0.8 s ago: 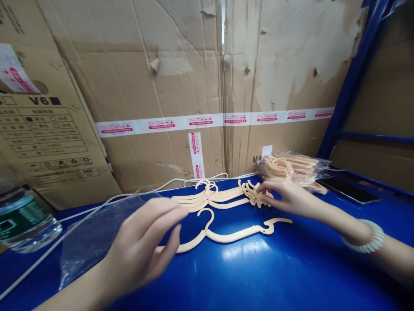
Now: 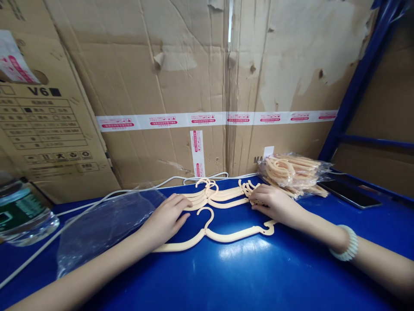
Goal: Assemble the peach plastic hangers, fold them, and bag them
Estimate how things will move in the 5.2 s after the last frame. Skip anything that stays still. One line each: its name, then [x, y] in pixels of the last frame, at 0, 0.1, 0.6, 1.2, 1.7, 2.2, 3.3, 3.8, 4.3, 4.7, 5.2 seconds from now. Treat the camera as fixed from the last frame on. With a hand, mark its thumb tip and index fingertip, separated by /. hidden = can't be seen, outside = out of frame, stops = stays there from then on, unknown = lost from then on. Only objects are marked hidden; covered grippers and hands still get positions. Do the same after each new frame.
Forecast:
peach plastic hanger with end hook: [206, 231] [206, 231] [206, 231] [206, 231] [206, 231] [206, 231] [206, 231] [206, 231] [206, 231] [206, 244] [206, 243]
peach plastic hanger: [208, 202] [207, 202] [202, 182] [195, 213] [194, 214] [195, 220] [199, 215] [200, 219] [206, 234] stops
small peach plastic end hook: hidden hidden [264, 186] [252, 185] [263, 200] [261, 204] [266, 199] [279, 195] [273, 225] [268, 224] [265, 225]
left hand: [188, 212]/[193, 209] [189, 211]/[194, 209] [183, 200]/[189, 198] [177, 230]/[188, 223] [180, 232]/[189, 223] [179, 233]/[190, 226] [180, 239]/[193, 227] [171, 237]/[177, 233] [175, 256]/[174, 262] [169, 255]/[161, 268] [168, 254]/[161, 253]
right hand: [252, 205]/[250, 205] [252, 205]/[250, 206] [261, 185]/[258, 185] [255, 199]/[255, 193] [252, 213]/[252, 215] [253, 217]/[257, 220] [250, 214]/[257, 217] [275, 197]/[268, 195] [277, 238]/[274, 234] [272, 234]/[266, 225] [264, 238]/[262, 232]

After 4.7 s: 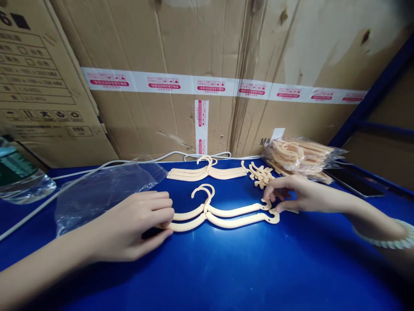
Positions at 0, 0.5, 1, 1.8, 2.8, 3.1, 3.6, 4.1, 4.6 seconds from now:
peach plastic hanger with end hook: [206, 216] [206, 215] [211, 206] [212, 199] [210, 199] [208, 200] stops
peach plastic hanger: [207, 207] [207, 207] [211, 201] [212, 194] [210, 194] [208, 194] [209, 194] [210, 195] [209, 198]
small peach plastic end hook: [270, 203] [268, 204] [272, 207] [265, 191] hidden hidden [261, 191] [267, 198] [268, 199]
left hand: [168, 223]/[160, 234] [167, 222]/[160, 220] [174, 218]/[172, 216] [176, 210]/[179, 206] [172, 207]/[173, 209] [171, 208]/[170, 212] [174, 210]/[179, 209] [175, 212]/[185, 208] [173, 210]/[179, 210]
right hand: [273, 212]/[267, 204] [265, 215]/[263, 210] [269, 226]/[265, 211] [262, 199]/[260, 194] [261, 199]/[265, 202] [260, 205]/[262, 201] [261, 203]/[253, 191] [266, 214]/[268, 204] [276, 222]/[269, 206]

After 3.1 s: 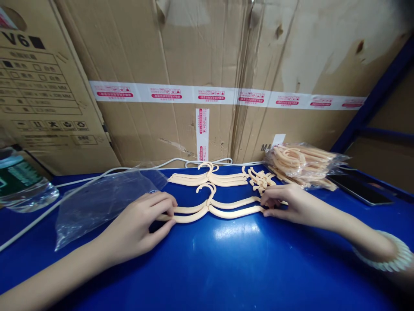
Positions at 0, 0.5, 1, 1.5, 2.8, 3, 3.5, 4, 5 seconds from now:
peach plastic hanger: [209, 181] [209, 181] [209, 181] [209, 181] [209, 181] [209, 181] [209, 181] [210, 182] [205, 169]
small peach plastic end hook: hidden [263, 199] [269, 206] [270, 207] [269, 207] [269, 207] [273, 202] stops
left hand: [172, 217]/[170, 222] [174, 219]/[180, 218] [176, 221]/[185, 217] [173, 219]/[179, 219] [170, 223]/[177, 221] [170, 222]/[178, 220] [172, 221]/[180, 219] [182, 187]/[191, 179] [189, 176]/[189, 179]
right hand: [262, 213]/[264, 210] [263, 212]/[255, 199] [269, 224]/[271, 213] [279, 232]/[272, 214] [282, 233]/[270, 213] [284, 229]/[270, 212] [280, 200]/[272, 194] [270, 189]/[261, 185] [266, 187]/[260, 185]

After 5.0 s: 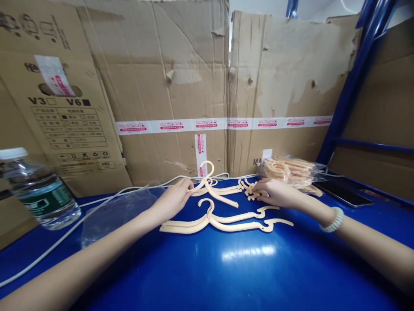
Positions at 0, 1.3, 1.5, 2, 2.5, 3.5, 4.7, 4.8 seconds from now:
peach plastic hanger: [204, 183] [203, 228] [200, 225] [199, 224] [201, 226] [199, 228] stops
small peach plastic end hook: [253, 192] [262, 208] [252, 208] [259, 208] [245, 198] [254, 208] [260, 202] [261, 202]
left hand: [192, 190]/[192, 192] [195, 250]/[196, 238] [193, 247]/[193, 237] [191, 245]/[192, 237] [191, 247]/[193, 238] [190, 245]/[192, 236] [191, 248]/[196, 238] [191, 249]/[196, 239]
right hand: [258, 195]/[252, 194] [264, 200]/[263, 203] [259, 207]/[258, 205] [260, 215]/[262, 210] [259, 214]/[256, 202] [256, 228]/[259, 228] [255, 225]/[261, 224] [255, 225]/[262, 224]

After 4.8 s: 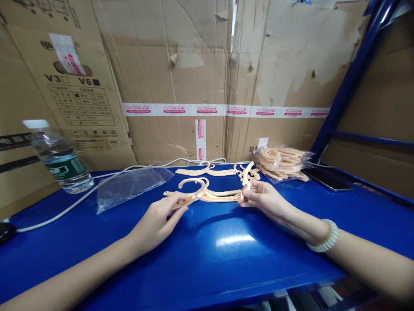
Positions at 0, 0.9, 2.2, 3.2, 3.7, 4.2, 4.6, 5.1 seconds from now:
peach plastic hanger: [196, 195] [196, 189] [205, 192] stops
small peach plastic end hook: [247, 175] [257, 173] hidden [253, 190] stops
left hand: [186, 207]/[191, 202] [181, 203]/[186, 201] [180, 203]/[189, 196] [177, 200]/[189, 195] [178, 204]/[185, 206] stops
right hand: [239, 191]/[246, 194] [254, 178]/[250, 176] [236, 201]/[232, 195] [248, 201]/[248, 196] [255, 203]/[249, 190] [252, 203]/[248, 193] stops

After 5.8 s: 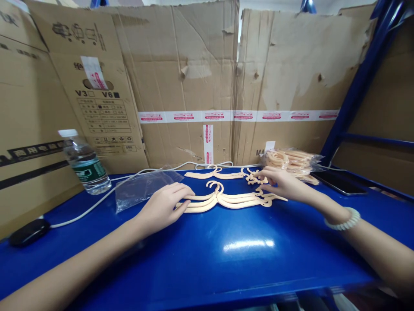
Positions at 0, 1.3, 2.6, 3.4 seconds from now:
peach plastic hanger: [214, 175] [214, 168] [208, 197] [210, 188]
small peach plastic end hook: hidden [256, 164] [263, 179] [266, 177]
left hand: [188, 199]/[195, 197] [204, 175]/[202, 175] [197, 203]/[201, 201] [199, 206]/[205, 199]
right hand: [260, 185]/[254, 180] [262, 156]/[259, 154] [253, 192]/[255, 193] [252, 190]/[258, 189]

